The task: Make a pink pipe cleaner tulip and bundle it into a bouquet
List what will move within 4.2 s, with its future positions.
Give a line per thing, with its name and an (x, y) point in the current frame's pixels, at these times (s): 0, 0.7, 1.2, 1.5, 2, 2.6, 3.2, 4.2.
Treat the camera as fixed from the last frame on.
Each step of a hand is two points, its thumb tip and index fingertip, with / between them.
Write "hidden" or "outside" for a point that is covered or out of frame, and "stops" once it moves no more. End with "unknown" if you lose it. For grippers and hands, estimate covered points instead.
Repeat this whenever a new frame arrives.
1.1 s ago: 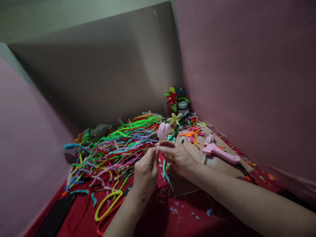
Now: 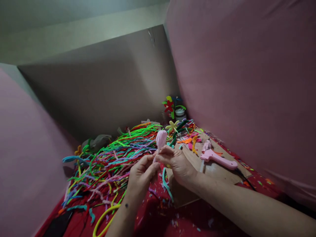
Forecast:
pink pipe cleaner tulip: (160, 145) (158, 144) (161, 144) (161, 145) (158, 145) (160, 145) (160, 144) (147, 176)
small yellow tape roll: hidden (167, 168) (167, 166) (166, 166) (167, 165) (167, 166) (167, 166) (156, 163)
left hand: (158, 162)/(159, 161) (158, 161)/(158, 168) (158, 162)/(159, 172) (156, 163)/(159, 167) (154, 160)/(156, 165) (158, 163)/(160, 167) (158, 161)/(158, 170) (148, 185)/(145, 165)
right hand: (157, 159)/(159, 157) (154, 160)/(155, 159) (156, 159)/(158, 156) (156, 158)/(159, 156) (156, 159)/(152, 157) (155, 159)/(157, 157) (156, 159)/(158, 157) (151, 176)/(146, 177)

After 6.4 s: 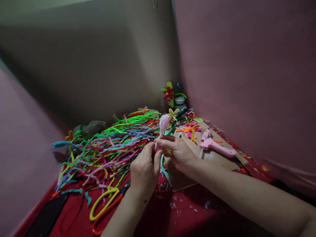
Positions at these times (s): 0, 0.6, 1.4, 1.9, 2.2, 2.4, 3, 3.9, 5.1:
small yellow tape roll: (169, 151) (168, 152) (167, 153) (164, 157) (164, 153) (164, 153) (165, 154) hidden hidden
left hand: (160, 151)/(159, 145) (156, 150)/(158, 151) (160, 148)/(161, 154) (156, 147)/(159, 152) (156, 146)/(156, 152) (157, 149)/(160, 149) (156, 150)/(160, 152) (157, 146)/(159, 155) (157, 148)/(161, 149)
right hand: (158, 142)/(159, 142) (156, 146)/(156, 144) (158, 145)/(159, 142) (155, 148)/(156, 142) (155, 147)/(155, 143) (156, 148)/(155, 145) (156, 146)/(157, 143) (157, 146)/(155, 144) (155, 147)/(152, 149)

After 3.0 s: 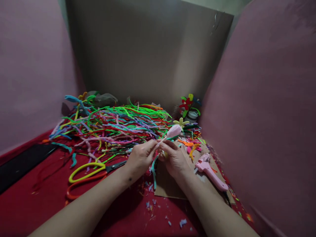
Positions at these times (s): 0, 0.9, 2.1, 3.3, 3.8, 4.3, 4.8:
pink pipe cleaner tulip: (169, 135) (171, 132) (174, 134) (155, 154) (155, 154) (156, 156) (183, 133)
small yellow tape roll: (165, 155) hidden hidden (168, 145) (167, 142) (168, 143) hidden
left hand: (158, 148)/(159, 152) (162, 144)/(160, 154) (162, 147)/(164, 149) (153, 162)/(159, 152) (151, 166)/(156, 159) (152, 168)/(158, 166) (154, 148)/(153, 137)
right hand: (160, 144)/(161, 142) (162, 145)/(161, 142) (161, 145)/(157, 145) (160, 149)/(155, 146) (161, 150)/(156, 145) (163, 150)/(157, 147) (168, 141)/(164, 140)

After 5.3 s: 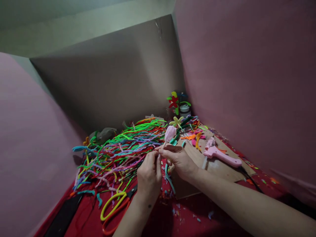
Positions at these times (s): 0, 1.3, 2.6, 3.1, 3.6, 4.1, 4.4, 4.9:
pink pipe cleaner tulip: (168, 139) (166, 139) (165, 140) (162, 140) (163, 139) (157, 144) (174, 127) (163, 138)
small yellow tape roll: hidden hidden hidden hidden hidden hidden (181, 149) (173, 159)
left hand: (160, 158)/(162, 155) (161, 159)/(163, 158) (160, 160)/(162, 159) (160, 159)/(160, 162) (162, 161)/(159, 158) (158, 166)/(154, 170) (155, 153)/(160, 154) (157, 154)/(159, 158)
right hand: (159, 151)/(157, 152) (160, 154)/(160, 152) (160, 155)/(162, 153) (160, 156)/(160, 155) (159, 155)/(162, 153) (161, 160)/(160, 157) (168, 142)/(170, 140) (162, 152)/(163, 151)

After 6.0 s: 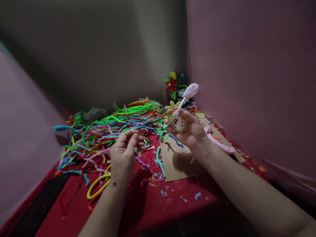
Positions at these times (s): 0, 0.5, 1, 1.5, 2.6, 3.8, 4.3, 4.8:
pink pipe cleaner tulip: (185, 99) (159, 121) (154, 124) (153, 124) (154, 124) (157, 124) (156, 123) (155, 122)
small yellow tape roll: (180, 124) (164, 148) (164, 148) (163, 149) hidden hidden (156, 149) (157, 147)
left hand: (138, 135)/(139, 133) (156, 145)/(154, 140) (151, 142)/(152, 145) (150, 142)/(152, 142) (152, 144)/(151, 147) (151, 144)/(154, 148) (150, 143)/(154, 145) (150, 141)/(150, 147)
right hand: (177, 111)/(175, 111) (153, 136)/(155, 134) (149, 142)/(149, 139) (150, 143)/(150, 138) (150, 142)/(152, 139) (151, 145)/(153, 139) (150, 142)/(151, 136) (151, 141)/(148, 138)

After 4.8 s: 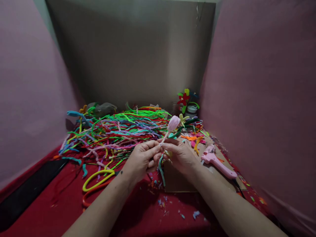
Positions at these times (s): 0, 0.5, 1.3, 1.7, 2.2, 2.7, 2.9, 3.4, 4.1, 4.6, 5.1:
left hand: (163, 146)/(161, 151) (163, 150)/(165, 149) (162, 147)/(162, 150) (160, 152)/(163, 150) (161, 145)/(160, 151) (163, 148)/(164, 150) (161, 149)/(162, 149) (160, 148)/(162, 150) (164, 147)/(163, 155) (161, 146)/(161, 152) (164, 149)/(163, 154)

